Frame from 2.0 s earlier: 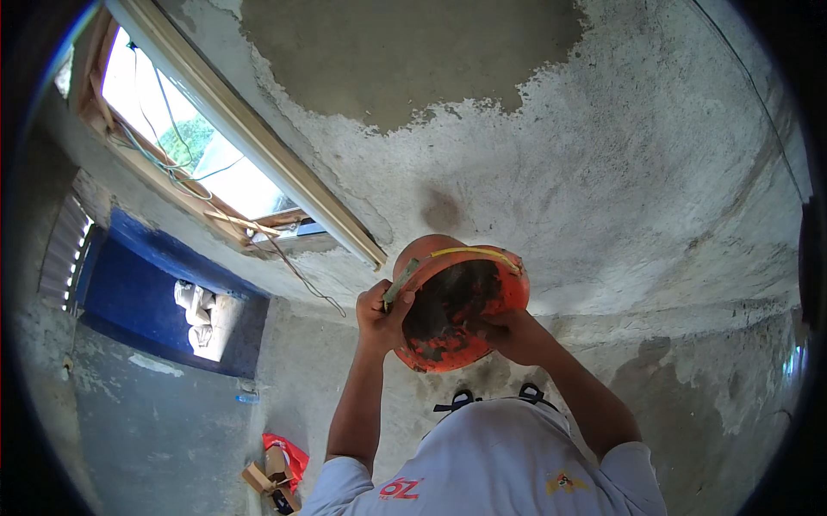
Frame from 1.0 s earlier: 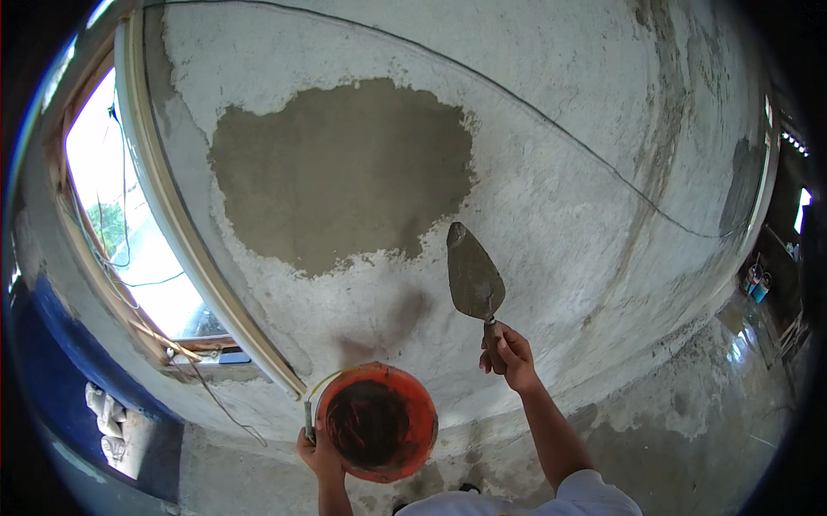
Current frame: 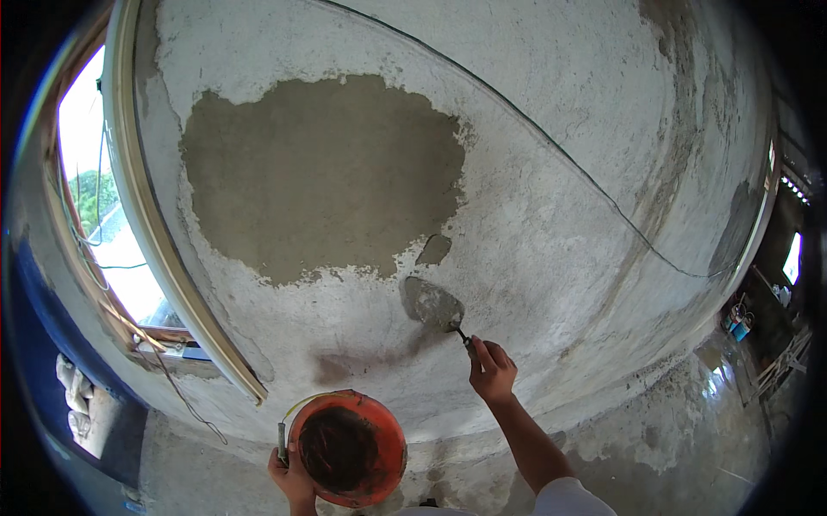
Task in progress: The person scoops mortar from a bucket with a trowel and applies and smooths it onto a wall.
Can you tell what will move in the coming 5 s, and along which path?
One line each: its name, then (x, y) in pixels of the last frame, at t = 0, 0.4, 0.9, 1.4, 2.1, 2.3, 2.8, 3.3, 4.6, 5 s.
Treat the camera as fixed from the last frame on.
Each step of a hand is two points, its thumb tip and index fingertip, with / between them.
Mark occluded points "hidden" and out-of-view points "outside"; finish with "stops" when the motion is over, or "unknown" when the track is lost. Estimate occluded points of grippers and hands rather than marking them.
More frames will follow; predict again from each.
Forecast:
orange mortar bucket: (346, 449) (345, 450) (347, 451) (349, 450) (354, 451) (358, 447) (370, 447) (379, 446) (339, 436) (336, 439)
metal trowel: (443, 313) (457, 295) (451, 295) (441, 296) (502, 219) (481, 247) (477, 238) (475, 245) (387, 450) (353, 441)
left hand: (290, 442)/(297, 454) (290, 444)/(296, 455) (294, 443)/(298, 456) (298, 445)/(300, 456) (305, 443)/(306, 456) (309, 441)/(312, 455) (326, 444)/(331, 452) (336, 443)/(339, 452) (290, 423)/(290, 433) (285, 424)/(283, 439)
right hand: (478, 349)/(478, 335) (485, 333)/(487, 317) (488, 331)/(484, 316) (484, 328)/(478, 314) (550, 251)/(544, 239) (537, 267)/(529, 261) (540, 254)/(531, 249) (536, 258)/(526, 251) (429, 480)/(429, 456) (390, 473)/(386, 452)

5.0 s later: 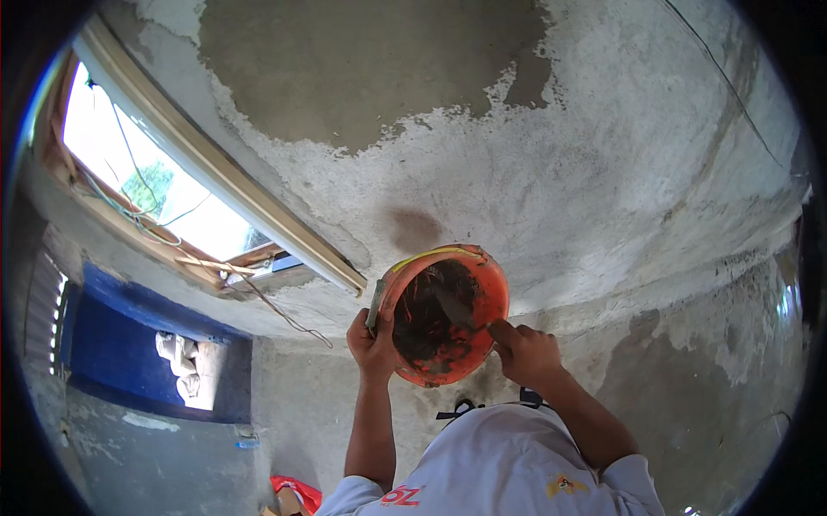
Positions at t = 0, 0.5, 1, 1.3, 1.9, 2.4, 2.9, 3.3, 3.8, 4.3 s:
orange mortar bucket: (443, 315) (440, 327) (441, 330) (451, 329) (442, 302) (468, 295) (466, 306) (461, 306) (457, 315) (444, 322)
metal trowel: (461, 315) (467, 319) (444, 312) (443, 303) (496, 307) (559, 168) (541, 136) (553, 111) (550, 116) (543, 132)
left hand: (386, 308)/(385, 325) (383, 304)/(380, 323) (399, 299)/(390, 318) (419, 294)/(407, 310) (366, 293)/(376, 292) (402, 291)/(410, 302) (409, 302)/(414, 313) (404, 302)/(413, 317) (403, 310)/(409, 326) (390, 318)/(398, 335)
right hand: (501, 348)/(496, 325) (476, 343)/(469, 316) (461, 346)/(465, 338) (467, 346)/(471, 340) (557, 324)/(533, 330) (592, 228)/(586, 210) (576, 192)/(579, 170) (587, 175)/(590, 154) (582, 181)/(584, 159) (572, 199)/(578, 173)

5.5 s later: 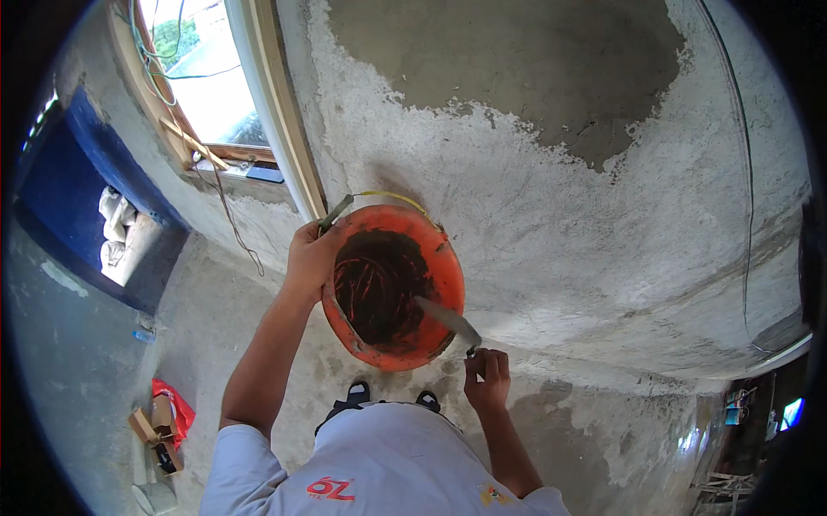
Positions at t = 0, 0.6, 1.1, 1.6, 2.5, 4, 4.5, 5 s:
orange mortar bucket: (390, 286) (359, 250) (370, 253) (335, 246) (340, 256) (336, 260) (356, 246) (350, 319)
metal trowel: (451, 322) (459, 347) (431, 303) (463, 330) (506, 314) (403, 354) (498, 282) (571, 179)
left hand: (340, 221)/(347, 230) (299, 181)/(310, 192) (293, 190)/(303, 192) (254, 185)/(266, 188) (261, 187)/(274, 192) (326, 178)/(319, 193) (290, 198)/(301, 206) (297, 280)/(299, 295)
right hand: (473, 361)/(480, 349) (469, 377)/(477, 368) (468, 352)/(449, 363) (471, 377)/(471, 380) (486, 364)/(494, 352) (457, 378)/(446, 365) (529, 338)/(492, 343) (570, 243)/(592, 231)

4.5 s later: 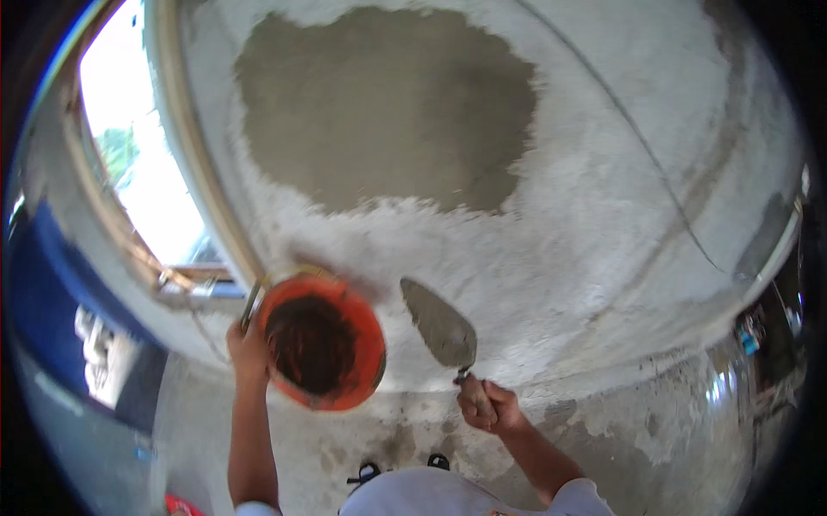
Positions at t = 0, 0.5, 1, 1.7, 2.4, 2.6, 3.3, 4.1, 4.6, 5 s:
orange mortar bucket: (319, 339) (334, 404) (320, 411) (322, 411) (323, 405) (332, 403) (365, 398) (390, 364) (372, 368) (363, 379)
metal trowel: (448, 338) (488, 229) (472, 251) (475, 233) (482, 243) (471, 242) (465, 334) (421, 383) (375, 390) (362, 406)
left hand: (254, 309)/(266, 314) (278, 379)/(283, 392) (263, 396)/(268, 409) (264, 396)/(272, 408) (263, 395)/(272, 408) (273, 395)/(281, 410) (308, 394)/(315, 409) (343, 348)/(343, 369) (335, 363)/(324, 376) (343, 365)/(330, 375)
right hand: (492, 376)/(461, 391) (504, 283)/(519, 266) (490, 299)/(502, 283) (491, 285)/(499, 267) (500, 293)/(506, 280) (495, 290)/(496, 274) (489, 379)/(498, 364) (468, 403)/(465, 384) (410, 398)/(403, 389) (384, 411)/(377, 408)

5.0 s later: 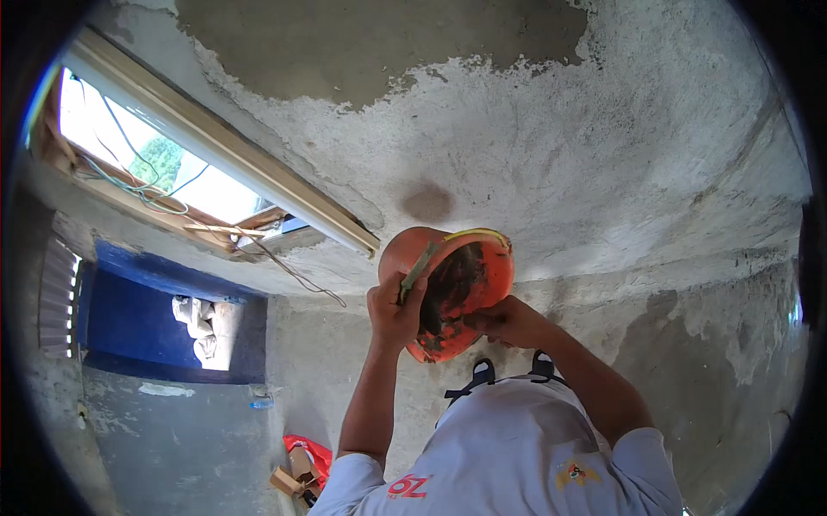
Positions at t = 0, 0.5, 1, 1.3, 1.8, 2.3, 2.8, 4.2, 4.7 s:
orange mortar bucket: (447, 290) (429, 287) (425, 296) (432, 275) (448, 283) (442, 282) (443, 284) (443, 298) (433, 298)
metal trowel: (452, 319) (480, 267) (567, 160) (532, 138) (527, 112) (552, 118) (515, 121) (514, 119) (529, 109)
left hand: (422, 279)/(410, 292) (361, 286)/(369, 302) (367, 298)/(376, 312) (368, 286)/(383, 295) (390, 284)/(401, 301) (382, 284)/(392, 301) (385, 286)/(395, 302) (389, 292)/(397, 309) (380, 293)/(387, 306)
right hand: (476, 322)/(470, 318) (547, 297)/(515, 300) (619, 227)/(585, 238) (583, 213)/(553, 197) (580, 170)/(582, 147) (590, 173)/(593, 155) (561, 174)/(558, 156) (547, 179)/(550, 159) (539, 181)/(553, 159)

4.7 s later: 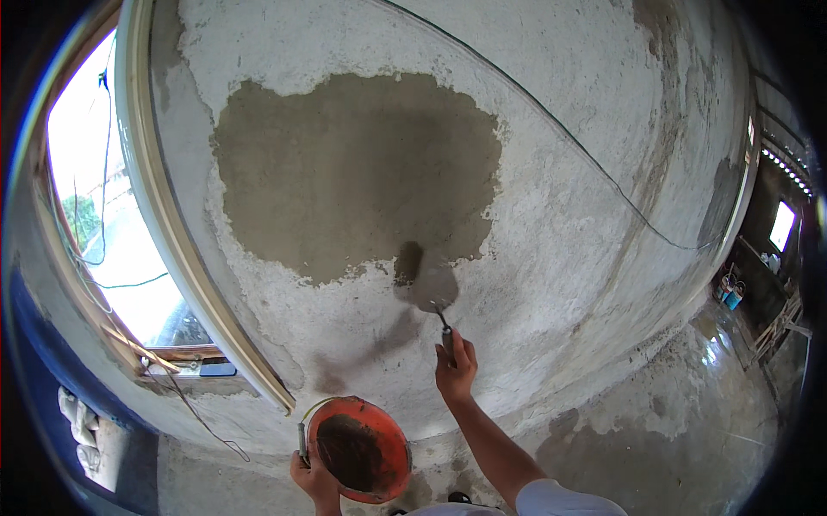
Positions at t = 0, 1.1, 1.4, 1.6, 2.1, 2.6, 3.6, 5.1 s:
orange mortar bucket: (358, 449) (362, 430) (385, 413) (386, 415) (377, 428) (363, 444) (351, 462) (382, 432)
metal trowel: (435, 292) (487, 246) (438, 280) (483, 237) (493, 239) (530, 228) (412, 304) (415, 398)
left hand: (308, 445)/(316, 457) (314, 426)/(321, 445) (335, 413)/(343, 433) (335, 416)/(345, 437) (324, 427)/(332, 444) (305, 441)/(313, 450) (298, 460)/(306, 471) (324, 432)/(333, 448)
right hand: (442, 347)/(454, 329) (512, 299)/(514, 280) (488, 310)/(486, 293) (519, 283)/(522, 265) (519, 291)/(524, 274) (539, 290)/(546, 276) (452, 340)/(454, 323) (456, 418)/(454, 407)

